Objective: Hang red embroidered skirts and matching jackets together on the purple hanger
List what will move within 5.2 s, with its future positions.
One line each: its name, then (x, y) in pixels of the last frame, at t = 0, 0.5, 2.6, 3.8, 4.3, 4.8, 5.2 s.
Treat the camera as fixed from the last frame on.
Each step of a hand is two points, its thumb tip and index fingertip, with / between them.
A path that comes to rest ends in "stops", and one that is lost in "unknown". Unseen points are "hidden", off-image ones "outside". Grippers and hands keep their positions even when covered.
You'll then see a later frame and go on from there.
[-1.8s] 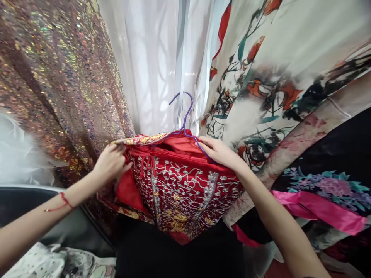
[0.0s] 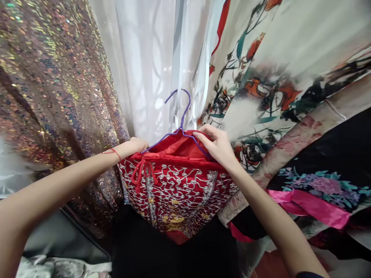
red jacket with gold embroidery: (177, 144) (155, 137) (179, 147) (184, 151) (174, 177) (178, 173) (176, 171)
red embroidered skirt: (179, 193) (179, 195) (192, 219) stops
right hand: (195, 133)/(199, 140) (192, 137)/(200, 146) (241, 163)/(240, 162) (243, 187)/(241, 191) (217, 187)/(216, 191) (197, 196)/(198, 205) (212, 177)/(211, 170)

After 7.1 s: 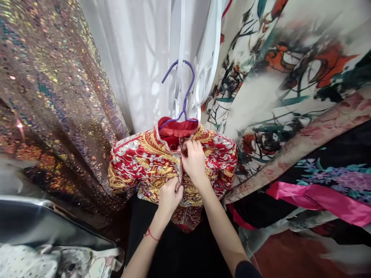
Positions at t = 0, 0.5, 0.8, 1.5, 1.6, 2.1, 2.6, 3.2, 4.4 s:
left hand: (178, 185)/(175, 190) (176, 186)/(173, 188) (168, 200)/(170, 202) (172, 201)/(169, 198) (172, 202)/(170, 199) (172, 202)/(167, 206) (174, 204)/(172, 205) stops
right hand: (181, 146)/(182, 151) (182, 160)/(180, 162) (175, 206)/(175, 208) (176, 205)/(178, 202) (175, 206)/(177, 201) (176, 207)/(177, 200) (176, 208)/(178, 200) (176, 208)/(178, 200) (176, 206)/(177, 211)

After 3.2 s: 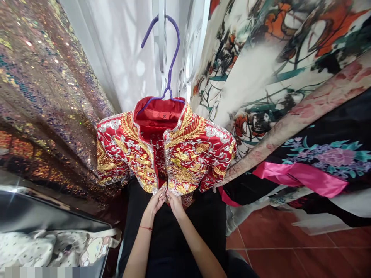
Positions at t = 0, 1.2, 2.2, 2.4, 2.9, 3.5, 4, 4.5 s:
left hand: (166, 188)/(165, 190) (166, 190)/(164, 188) (166, 189)/(165, 190) (166, 190)/(165, 192) (166, 191)/(165, 193) (165, 190)/(160, 187) (162, 183)/(163, 180) (163, 183)/(163, 180)
right hand: (168, 191)/(170, 185) (168, 190)/(169, 195) (166, 185)/(164, 188) (165, 185)/(164, 186) (165, 182)/(164, 190) (163, 179)/(162, 182) (159, 172)/(157, 177) (156, 147)/(153, 153)

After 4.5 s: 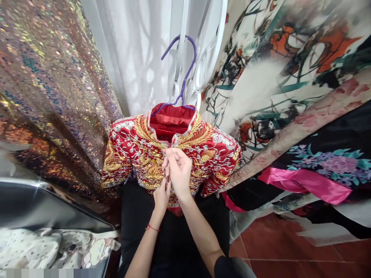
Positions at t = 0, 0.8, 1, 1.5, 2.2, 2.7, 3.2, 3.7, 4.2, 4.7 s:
left hand: (167, 185)/(167, 182) (165, 141)/(168, 138) (164, 137)/(164, 131) (135, 111)/(136, 116) (134, 126)/(125, 137) (136, 123)/(134, 125) (154, 121)/(157, 120) (153, 117)/(151, 103) (170, 132)/(178, 126) (170, 138)/(168, 137)
right hand: (168, 149)/(164, 154) (168, 146)/(165, 157) (175, 144)/(174, 158) (210, 121)/(206, 125) (210, 127)/(217, 137) (209, 124)/(214, 123) (193, 129)/(190, 129) (190, 128)/(201, 111) (202, 124)/(207, 121) (173, 148)/(172, 151)

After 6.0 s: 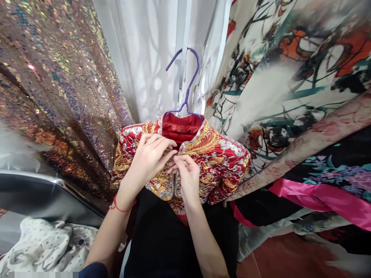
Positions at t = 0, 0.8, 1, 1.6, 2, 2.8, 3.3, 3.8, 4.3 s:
red jacket with gold embroidery: (180, 158) (180, 157) (181, 159) (178, 159) (179, 157) (180, 160) (183, 160) (190, 158) (209, 170)
left hand: (175, 151)/(177, 149) (170, 141)/(167, 154) (175, 146)/(169, 159) (163, 165)/(159, 180) (171, 177)/(166, 187) (144, 174)/(142, 180) (133, 158)/(131, 159) (115, 117)/(112, 106) (213, 139)/(221, 130)
right hand: (175, 155)/(173, 160) (175, 153)/(175, 160) (176, 163)/(175, 168) (174, 182)/(174, 188) (173, 184)/(173, 190) (177, 196)/(179, 199) (199, 141)/(214, 130) (200, 137)/(215, 141) (212, 136)/(214, 142)

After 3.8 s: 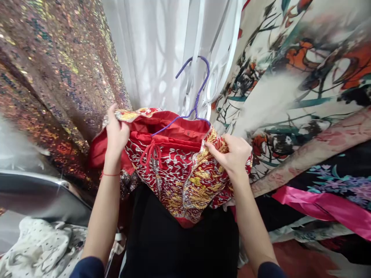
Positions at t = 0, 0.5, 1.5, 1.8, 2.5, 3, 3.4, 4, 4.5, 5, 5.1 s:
red jacket with gold embroidery: (194, 162) (214, 176) (272, 200) (301, 235) outside outside outside outside (165, 257) (95, 180) (65, 183)
red embroidered skirt: (163, 174) (163, 174) (176, 173) (174, 177) (198, 190) stops
purple wire hanger: (195, 107) (195, 107) (187, 104) (191, 110) (186, 121) stops
left hand: (121, 119)/(118, 108) (220, 145)/(227, 136) (213, 138)/(220, 135) (218, 161)/(231, 155) (217, 260)/(217, 237) outside (121, 249)/(143, 217) unknown
right hand: (205, 142)/(219, 146) (218, 142)/(219, 147) (366, 158)/outside outside (277, 268)/(257, 251) outside/(202, 216) outside (190, 227)/(195, 199) (171, 215)/(179, 186) (77, 177)/(55, 150) (34, 190)/outside

